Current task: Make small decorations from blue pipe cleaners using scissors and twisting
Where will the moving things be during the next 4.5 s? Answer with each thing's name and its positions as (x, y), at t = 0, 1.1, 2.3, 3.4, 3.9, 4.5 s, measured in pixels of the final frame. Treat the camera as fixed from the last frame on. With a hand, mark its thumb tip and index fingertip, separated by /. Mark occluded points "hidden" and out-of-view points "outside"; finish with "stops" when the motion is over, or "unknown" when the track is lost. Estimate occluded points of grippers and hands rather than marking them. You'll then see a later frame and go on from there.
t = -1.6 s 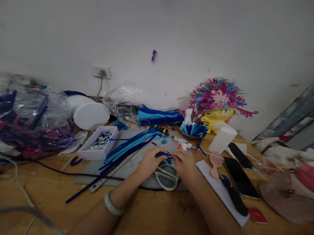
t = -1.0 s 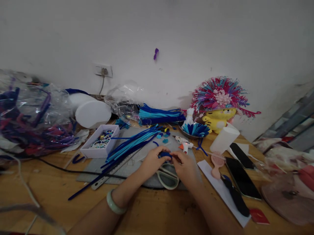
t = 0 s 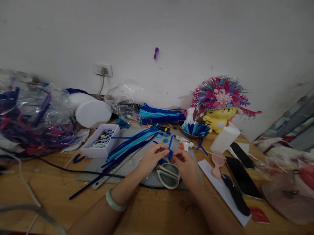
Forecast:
small twisted blue pipe cleaner decoration: (170, 153) (165, 159) (168, 155) (170, 155) stops
left hand: (169, 151)/(168, 151) (166, 154)/(164, 155) (166, 156)/(171, 153) (171, 154)/(168, 159) (168, 155)/(166, 161) (168, 152)/(168, 159)
right hand: (173, 157)/(172, 156) (167, 163)/(166, 163) (170, 155)/(173, 159) (172, 156)/(171, 154) (171, 157)/(173, 155) (171, 157)/(172, 158)

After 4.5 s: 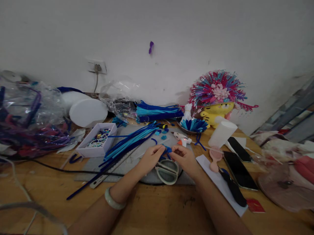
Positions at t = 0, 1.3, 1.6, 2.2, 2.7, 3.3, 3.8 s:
left hand: (165, 149)/(166, 156) (167, 148)/(166, 152) (167, 149)/(165, 150) (165, 151)/(167, 153) (166, 156)/(169, 159) (164, 158)/(167, 159) (164, 151)/(163, 157)
right hand: (169, 153)/(170, 154) (169, 152)/(165, 155) (168, 155)/(165, 151) (169, 154)/(165, 152) (170, 153)/(167, 153) (171, 154)/(169, 159) (166, 157)/(164, 153)

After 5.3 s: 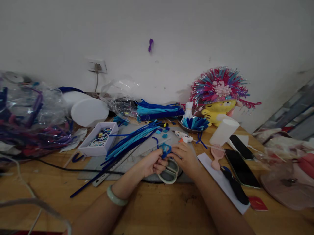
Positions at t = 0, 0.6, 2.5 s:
left hand: (167, 153)/(163, 158) (164, 158)/(165, 156) (165, 149)/(163, 151)

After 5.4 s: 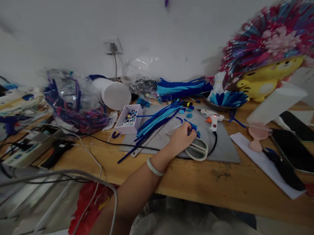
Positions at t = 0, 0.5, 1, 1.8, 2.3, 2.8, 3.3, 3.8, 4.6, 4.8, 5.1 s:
small twisted blue pipe cleaner decoration: (193, 128) (192, 127) (189, 123) (197, 128) (193, 126) (192, 124) (195, 128) (197, 130) (196, 130) (197, 130) (194, 127)
left hand: (193, 130)/(192, 131) (192, 130)/(191, 130) (190, 124)/(188, 126) (197, 132)/(197, 131) (194, 130)/(194, 131) (193, 130)/(193, 133) (193, 128)/(192, 134) (194, 132)/(198, 128) (192, 129)/(195, 132) (191, 131)/(193, 131) (191, 129)/(192, 133)

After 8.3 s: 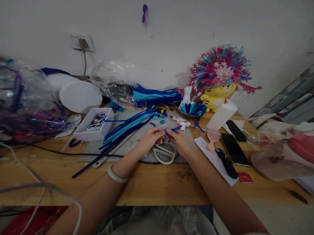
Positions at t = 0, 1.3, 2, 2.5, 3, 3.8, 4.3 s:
left hand: (166, 132)/(163, 137) (164, 136)/(165, 138) (165, 138)/(164, 140) (167, 132)/(164, 131) (167, 133)/(164, 131) (168, 138)/(165, 136) (163, 131)/(165, 126)

